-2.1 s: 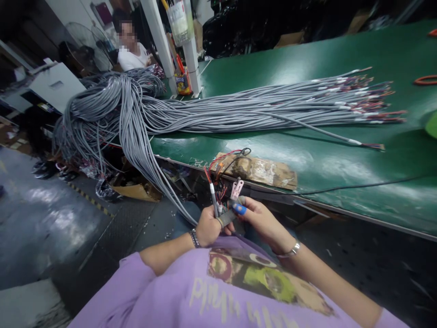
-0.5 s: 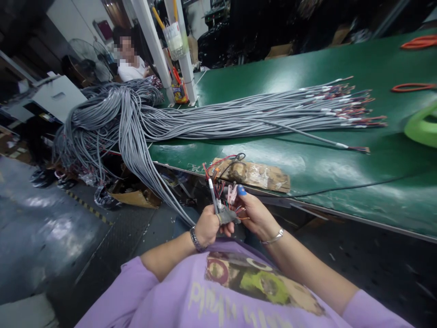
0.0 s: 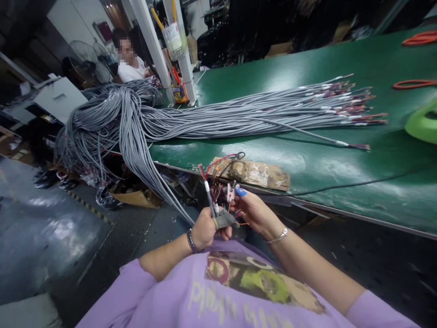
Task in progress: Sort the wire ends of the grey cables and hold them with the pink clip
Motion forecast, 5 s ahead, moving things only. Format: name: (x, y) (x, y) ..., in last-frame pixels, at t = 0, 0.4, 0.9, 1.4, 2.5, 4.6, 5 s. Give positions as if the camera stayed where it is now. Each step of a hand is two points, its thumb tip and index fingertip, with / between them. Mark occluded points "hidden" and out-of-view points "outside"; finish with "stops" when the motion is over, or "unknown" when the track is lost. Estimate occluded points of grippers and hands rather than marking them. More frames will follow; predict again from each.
left hand: (238, 214)/(231, 224) (235, 206)/(228, 218) (234, 209)/(226, 222) (234, 210)/(226, 222) (234, 205)/(228, 216) (238, 206)/(231, 217) (235, 209)/(227, 220)
right hand: (235, 187)/(230, 195) (235, 192)/(226, 201) (224, 209)/(231, 203) (230, 204)/(231, 202) (234, 182)/(226, 192) unknown

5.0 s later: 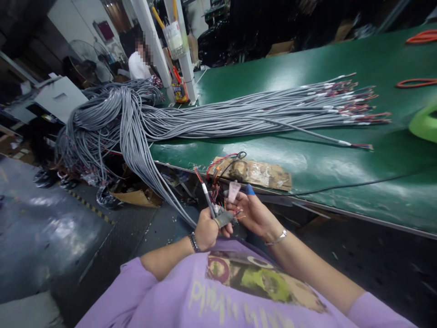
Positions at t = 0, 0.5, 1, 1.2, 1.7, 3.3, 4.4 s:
left hand: (236, 210)/(228, 220) (242, 221)/(231, 228) (229, 209)/(225, 221) (227, 208)/(225, 219) (236, 209)/(233, 219) (234, 205)/(231, 217) (231, 204)/(229, 214)
right hand: (243, 186)/(229, 196) (230, 215)/(232, 219) (228, 209)/(233, 215) (229, 210)/(234, 217) (237, 187)/(233, 200) (236, 185)/(227, 194) (236, 184)/(226, 196)

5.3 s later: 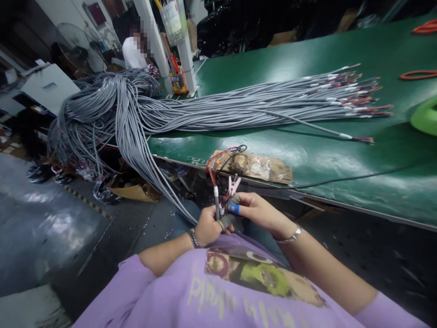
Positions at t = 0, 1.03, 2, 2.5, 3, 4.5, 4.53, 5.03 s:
bunch of grey cables: (218, 209) (206, 204) (204, 204) (210, 199) stops
left hand: (242, 218)/(230, 219) (225, 202)/(223, 212) (226, 203)/(223, 214) (232, 200)/(230, 211) stops

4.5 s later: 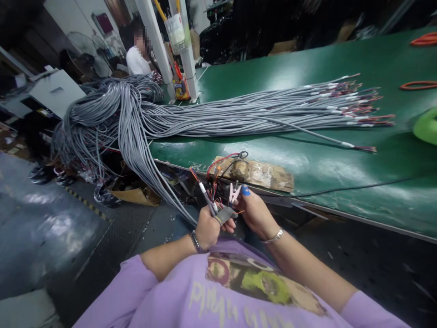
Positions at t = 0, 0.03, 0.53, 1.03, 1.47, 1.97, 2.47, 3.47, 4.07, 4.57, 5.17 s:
left hand: (234, 206)/(231, 216) (234, 206)/(231, 216) (234, 206)/(230, 217) (228, 209)/(231, 217) (226, 207)/(227, 214) (234, 206)/(230, 214) (232, 207)/(228, 216) (230, 214)/(225, 224) (234, 206)/(231, 214) (233, 212)/(226, 218) (230, 209)/(226, 209)
right hand: (241, 185)/(233, 198) (240, 185)/(231, 196) (239, 182)/(229, 190) (237, 186)/(229, 194) (239, 185)/(230, 196) unknown

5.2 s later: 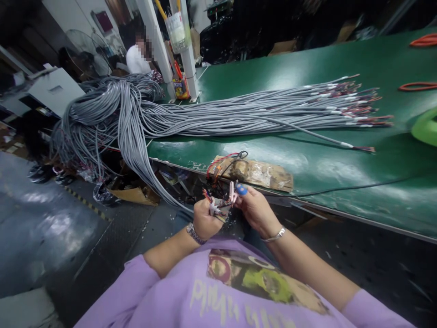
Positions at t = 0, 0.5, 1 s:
bunch of grey cables: (214, 208) (218, 208) (204, 205)
right hand: (236, 184)/(237, 196) (236, 178)/(228, 188) (246, 192)/(240, 200)

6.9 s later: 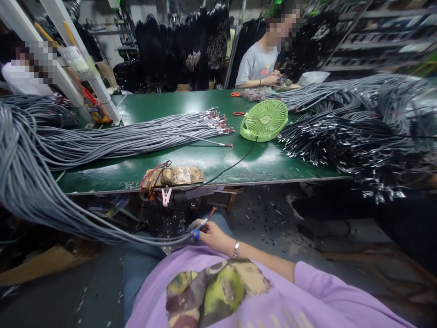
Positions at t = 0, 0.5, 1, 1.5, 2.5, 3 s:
bunch of grey cables: (186, 236) (182, 238) (179, 240) (177, 243) (170, 241) (169, 246)
right hand: (187, 235)/(188, 236) (186, 235)/(188, 235) (182, 238)/(182, 240) (176, 243)/(181, 248) (173, 238)/(172, 248) (176, 228)/(183, 235)

